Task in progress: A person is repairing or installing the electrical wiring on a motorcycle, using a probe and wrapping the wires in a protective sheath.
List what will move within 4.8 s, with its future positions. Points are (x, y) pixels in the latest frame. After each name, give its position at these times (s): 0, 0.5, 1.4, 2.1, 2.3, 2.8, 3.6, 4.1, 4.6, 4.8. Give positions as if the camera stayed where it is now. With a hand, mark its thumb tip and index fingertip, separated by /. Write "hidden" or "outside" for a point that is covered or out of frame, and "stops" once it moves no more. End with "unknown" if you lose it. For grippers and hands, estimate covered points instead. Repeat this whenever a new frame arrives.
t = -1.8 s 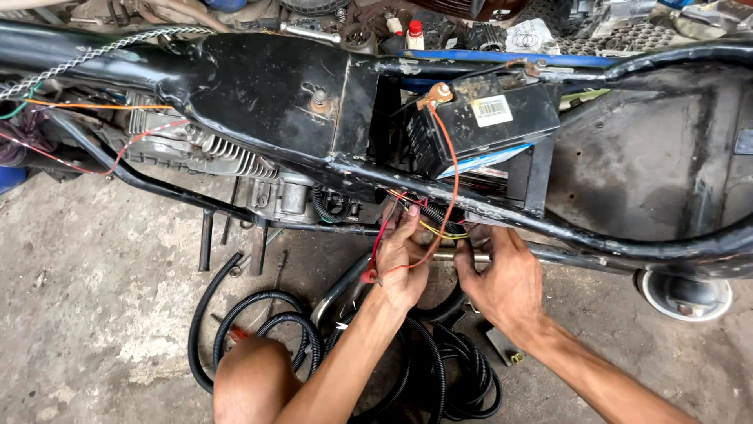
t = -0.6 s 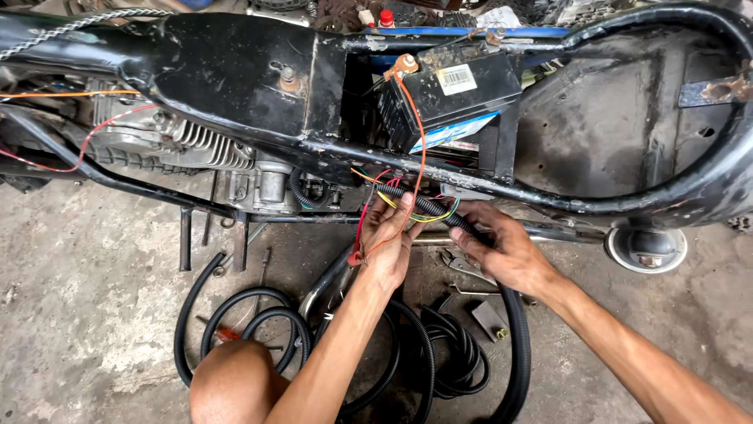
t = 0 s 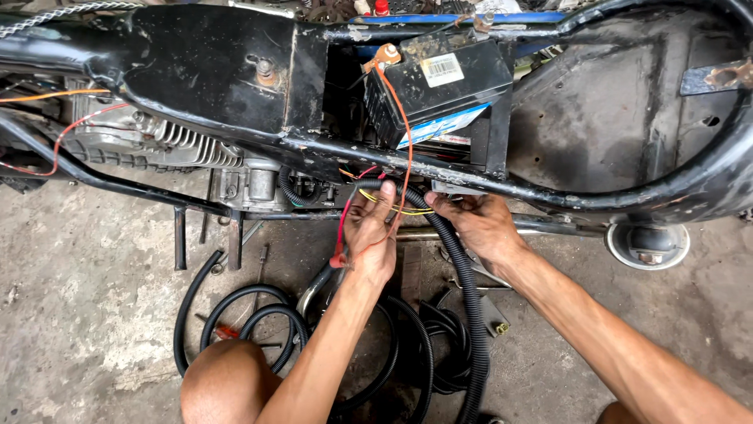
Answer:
black corrugated wire sheath: (468, 289) (466, 289) (467, 288) (465, 278) (454, 319) (440, 321) (457, 310) (408, 199) (388, 187) (452, 294)
bundle of multicolored wires: (400, 208) (399, 209) (402, 207) (402, 210) (393, 209) (376, 200) (383, 196) (383, 202) (386, 204) (394, 211)
red cable with terminal boot: (341, 230) (341, 230) (341, 230) (341, 230) (341, 230) (341, 230) (341, 230) (341, 230) (386, 207) (434, 230)
orange battery wire with ring terminal: (411, 153) (411, 153) (411, 153) (411, 153) (411, 153) (411, 153) (411, 153) (411, 153) (462, 158) (486, 133)
left hand: (388, 188)/(380, 187) (391, 183)/(382, 185) (396, 185)/(392, 185) (393, 192)/(387, 185) (392, 184)/(386, 180) (384, 193)/(381, 193) (371, 183)/(375, 183) (416, 210)/(405, 195) (409, 211)/(399, 196) (404, 206)/(402, 198)
right hand: (424, 204)/(437, 214) (424, 196)/(427, 210) (428, 198)/(431, 207) (442, 210)/(451, 203) (425, 236)/(444, 230) (399, 234)/(368, 174) (424, 225)/(386, 182) (369, 257)/(353, 202) (346, 232)/(343, 228) (391, 230)/(388, 231)

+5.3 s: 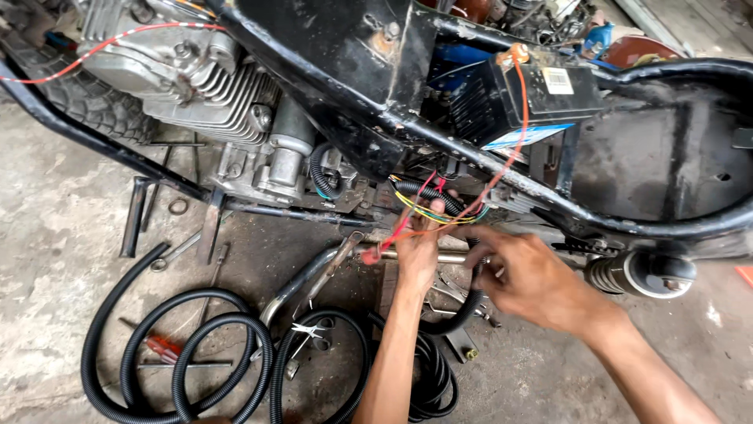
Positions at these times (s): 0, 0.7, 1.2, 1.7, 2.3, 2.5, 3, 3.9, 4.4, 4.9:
black corrugated wire sheath: (471, 302) (472, 303) (465, 291) (471, 293) (470, 280) (472, 281) (469, 271) (485, 298) (484, 290) (471, 291)
bundle of multicolored wires: (438, 217) (427, 213) (425, 208) (428, 215) (432, 215) (437, 214) stops
left hand: (437, 206)/(435, 197) (430, 201)/(434, 200) (422, 191)/(426, 194) (440, 205)/(437, 192) (453, 216)/(452, 202) (450, 205)/(448, 197) (426, 190)/(432, 184) (418, 194)/(409, 181) (417, 189)/(405, 181) (410, 193)/(403, 184)
right hand: (485, 277)/(455, 233) (477, 236)/(442, 189) (479, 232)/(450, 191) (475, 235)/(445, 180) (468, 209)/(466, 218) (469, 205)/(468, 222) (470, 209)/(471, 225) (473, 205)/(466, 219) (473, 199)/(468, 218) (463, 194)/(458, 218)

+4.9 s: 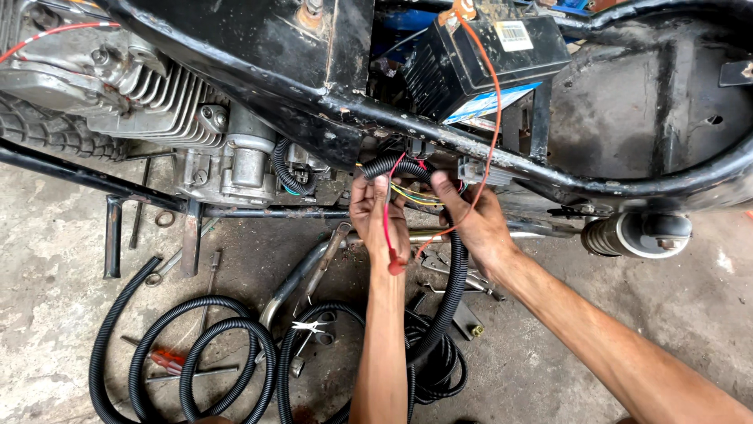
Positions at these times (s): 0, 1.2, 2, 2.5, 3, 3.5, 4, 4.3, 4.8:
black corrugated wire sheath: (456, 277) (449, 268) (452, 268) (456, 273) (471, 284) (483, 293) (491, 294) (487, 293) (472, 276)
left hand: (383, 182)/(375, 173) (383, 178)/(375, 168) (377, 189)/(370, 170) (388, 182)/(376, 164) (391, 175)/(376, 169) (395, 182)/(388, 174) (385, 176)/(377, 159) (387, 178)/(369, 159) (402, 178)/(371, 157)
right hand: (436, 176)/(437, 202) (430, 167)/(429, 188) (435, 174)/(437, 207) (439, 179)/(438, 212) (441, 180)/(451, 225) (437, 190)/(454, 233) (440, 188)/(463, 220) (442, 188)/(468, 210) (439, 191)/(475, 209)

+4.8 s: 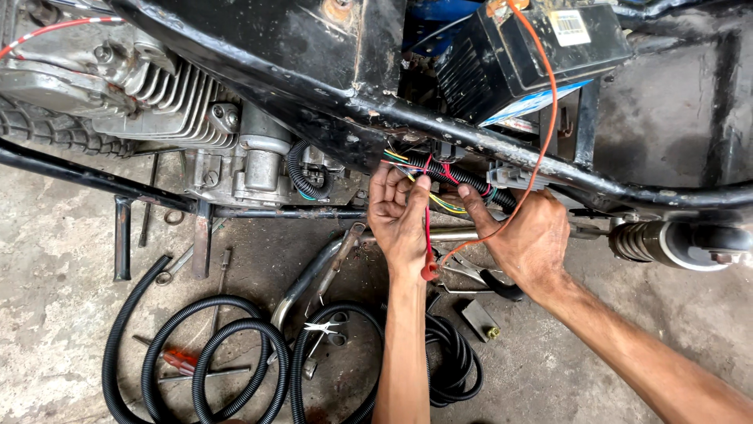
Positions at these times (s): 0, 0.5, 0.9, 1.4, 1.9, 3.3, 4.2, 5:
black corrugated wire sheath: (504, 286) (501, 289) (479, 266) (483, 271) (478, 267) (493, 277) (509, 266) (534, 284)
left hand: (427, 180)/(393, 156) (424, 179)/(392, 154) (426, 176)/(392, 155) (424, 179)/(387, 156) (420, 183)/(383, 158) (428, 191)/(392, 162) (424, 201)/(401, 169) (421, 205)/(425, 191)
right hand: (468, 195)/(506, 213) (464, 197)/(493, 212) (457, 190)/(476, 210) (451, 183)/(474, 179) (461, 189)/(476, 193) (459, 185)/(459, 182) (484, 217)/(474, 212) (507, 211)/(493, 195)

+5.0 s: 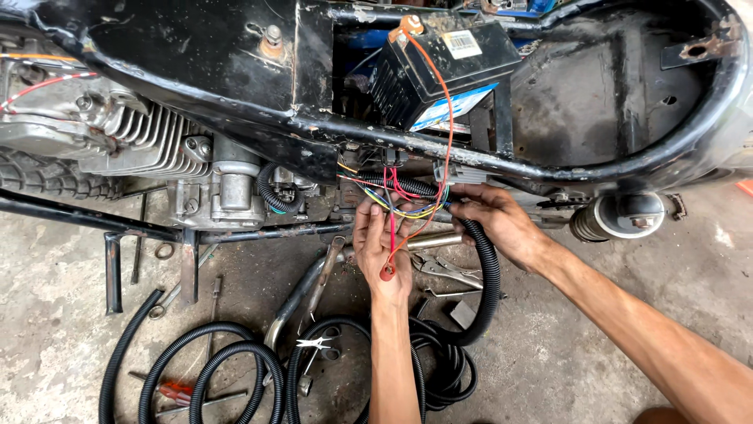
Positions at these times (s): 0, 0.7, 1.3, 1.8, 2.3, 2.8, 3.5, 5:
black corrugated wire sheath: (489, 271) (477, 269) (503, 289) (494, 279) (483, 265) (488, 269) (462, 248) (441, 285)
bundle of multicolored wires: (402, 210) (406, 211) (403, 210) (407, 212) (407, 212) (404, 215) (396, 208) (375, 193)
left hand: (376, 209)/(380, 196) (382, 210)/(395, 192) (367, 187)/(356, 185) (363, 201)/(359, 182) (423, 215)/(406, 198) (408, 206)/(395, 204) (389, 196)/(380, 187) (393, 175)/(383, 170)
right hand: (456, 207)/(445, 195) (430, 212)/(427, 191) (441, 214)/(442, 208) (446, 229)/(449, 211) (447, 223)/(439, 199) (446, 218)/(444, 200) (443, 196)/(450, 210) (431, 210)/(409, 197)

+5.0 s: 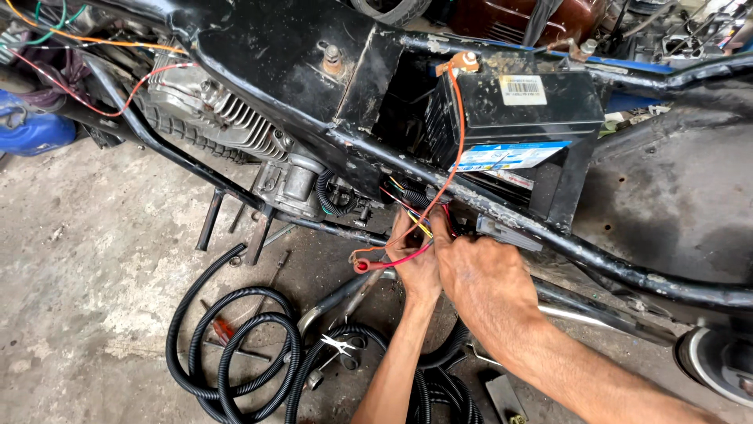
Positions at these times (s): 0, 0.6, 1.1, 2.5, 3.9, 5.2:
black corrugated wire sheath: (453, 342) (447, 332) (451, 325) (472, 299) (474, 304) (464, 364)
bundle of multicolored wires: (418, 221) (412, 223) (414, 219) (438, 240) (439, 242) (418, 229)
left hand: (443, 209)/(433, 201) (401, 199)/(406, 222) (400, 191)/(417, 197) (402, 194)/(413, 191) (433, 224)/(441, 211) (429, 221)/(432, 215)
right hand: (468, 257)/(451, 236) (462, 255)/(439, 210) (469, 261)/(443, 214) (498, 292)/(501, 273) (474, 250)/(486, 266) (446, 260)/(441, 212)

